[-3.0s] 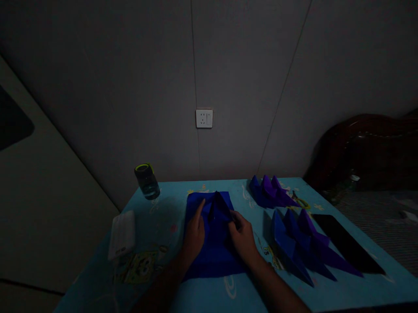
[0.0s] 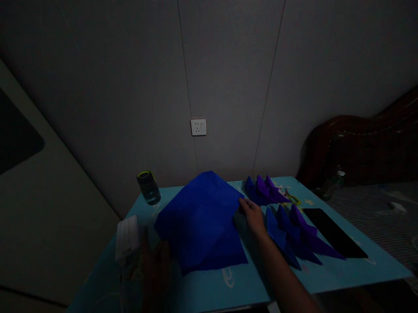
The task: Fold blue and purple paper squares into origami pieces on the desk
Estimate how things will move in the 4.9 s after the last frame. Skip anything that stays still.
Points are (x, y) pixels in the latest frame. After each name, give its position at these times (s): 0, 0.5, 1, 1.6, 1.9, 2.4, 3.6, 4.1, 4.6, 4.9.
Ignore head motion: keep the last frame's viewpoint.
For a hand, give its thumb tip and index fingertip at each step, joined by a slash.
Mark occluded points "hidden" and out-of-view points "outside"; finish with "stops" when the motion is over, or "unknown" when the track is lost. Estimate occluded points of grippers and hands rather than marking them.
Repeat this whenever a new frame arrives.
dark blue origami paper: (199, 217) (199, 230) (207, 232) (210, 232) (209, 232) (211, 233) (214, 231) (215, 229) (208, 225) (208, 225)
light blue origami paper: (278, 235) (278, 235) (278, 235) (278, 235) (278, 235) (278, 235) (278, 235) (278, 235) (273, 229) (233, 223)
left hand: (166, 240)/(154, 229) (197, 254)/(191, 237) (215, 274)/(215, 253) (191, 262)/(191, 251) (186, 263)/(189, 260) (188, 206)/(189, 204) (194, 200)/(194, 198) (215, 217)/(215, 207) (215, 220)/(217, 212) (217, 217)/(217, 205)
right hand: (239, 199)/(235, 203) (233, 232)/(230, 218) (240, 246)/(234, 242) (239, 265)/(232, 256) (246, 261)/(239, 256) (220, 268)/(217, 257) (222, 265)/(218, 259) (226, 264)/(219, 256) (271, 246)/(271, 240) (239, 230)/(238, 229)

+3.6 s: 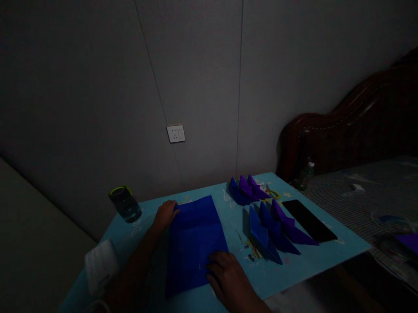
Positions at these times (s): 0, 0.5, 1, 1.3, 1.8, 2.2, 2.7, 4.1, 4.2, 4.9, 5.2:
light blue origami paper: (261, 233) (261, 233) (255, 228) (216, 229) (190, 233) (196, 233) (195, 236) (199, 227) (199, 226) (203, 226) (206, 225)
left hand: (178, 210)/(178, 208) (200, 225)/(200, 214) (200, 229)/(201, 219) (200, 226)/(200, 212) (185, 223)/(184, 213) (191, 226)/(190, 215) (192, 227)/(193, 217) (197, 235)/(190, 216) (197, 235)/(190, 215) (204, 239)/(197, 217) (199, 236)/(199, 216)
right hand: (208, 275)/(204, 270) (212, 274)/(205, 267) (255, 245)/(255, 240) (223, 235)/(222, 234) (198, 230)/(193, 222) (205, 227)/(202, 218) (204, 224)/(205, 227) (206, 229)/(203, 227) (206, 228)/(203, 227) (208, 229)/(204, 233) (211, 226)/(209, 231)

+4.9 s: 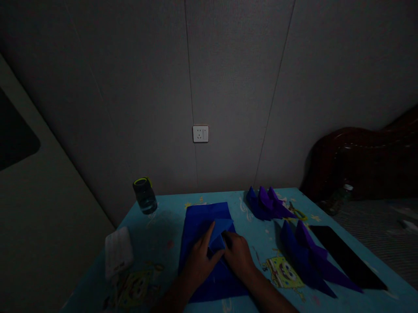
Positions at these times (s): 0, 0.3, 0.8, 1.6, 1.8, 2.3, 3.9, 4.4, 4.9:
light blue origami paper: (219, 235) (222, 235) (215, 239) (217, 239) (211, 236) (213, 236) (216, 232) (213, 229) (217, 234)
left hand: (219, 249)/(214, 223) (215, 245)/(217, 224) (202, 234)/(204, 220) (208, 236)/(212, 227) (202, 231)/(205, 225) (198, 226)/(199, 222) (206, 233)/(204, 219) unknown
right hand: (223, 239)/(218, 242) (227, 236)/(224, 242) (227, 239)/(223, 241) (223, 236)/(220, 243) (221, 237)/(219, 244) (223, 230)/(223, 231) (229, 226)/(228, 238) (232, 223)/(229, 234) (228, 231)/(229, 237)

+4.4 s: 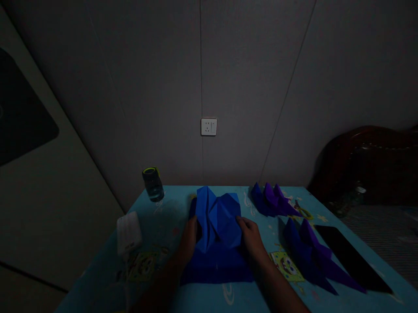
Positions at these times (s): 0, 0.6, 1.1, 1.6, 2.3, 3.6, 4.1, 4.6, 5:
light blue origami paper: (217, 220) (221, 224) (214, 215) (207, 232) (209, 250) (214, 238) (216, 243) (214, 237) (214, 236)
right hand: (236, 216)/(233, 225) (232, 223)/(233, 228) (246, 211)/(242, 217) (244, 214)/(238, 222) (239, 220)/(239, 221) (250, 272)/(238, 258) (250, 275)/(239, 268) (214, 256)/(213, 244) (188, 226)/(191, 211)

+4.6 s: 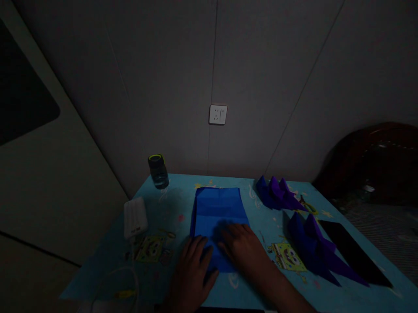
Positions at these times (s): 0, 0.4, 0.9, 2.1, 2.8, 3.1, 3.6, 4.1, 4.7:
light blue origami paper: (220, 226) (213, 220) (216, 218) (236, 221) stops
dark blue origami paper: (306, 247) (306, 247) (306, 247) (306, 247) (306, 247) (306, 247) (306, 247) (301, 242) (285, 246)
left hand: (212, 267)/(214, 248) (215, 268)/(211, 245) (203, 264)/(211, 245) (208, 262)/(212, 245) (208, 262)/(212, 245) (208, 262)/(212, 245) (208, 263)/(212, 246) (209, 263)/(215, 249) (230, 279)/(235, 266)
right hand: (221, 244)/(219, 233) (194, 214)/(197, 200) (209, 216)/(207, 204) (240, 248)/(234, 238) (237, 251)/(235, 240) (238, 252)/(234, 240) (278, 255)/(274, 242) (300, 260)/(293, 253) (300, 263)/(293, 259)

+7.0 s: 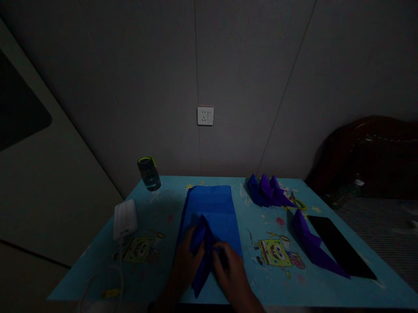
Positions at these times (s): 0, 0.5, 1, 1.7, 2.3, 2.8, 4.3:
dark blue origami paper: (204, 249) (204, 249) (208, 250) (206, 235) (210, 247) (213, 246) (213, 250)
left hand: (200, 240)/(197, 226) (200, 242)/(197, 227) (201, 243)/(202, 227) (203, 244)/(200, 225) (192, 236)/(192, 222) (205, 237)/(203, 220) (187, 233)/(188, 226)
right hand: (215, 254)/(211, 249) (216, 251)/(211, 247) (213, 248)/(215, 240) (216, 242)/(214, 238) (224, 242)/(223, 231) (218, 247)/(212, 254) (234, 234)/(230, 236)

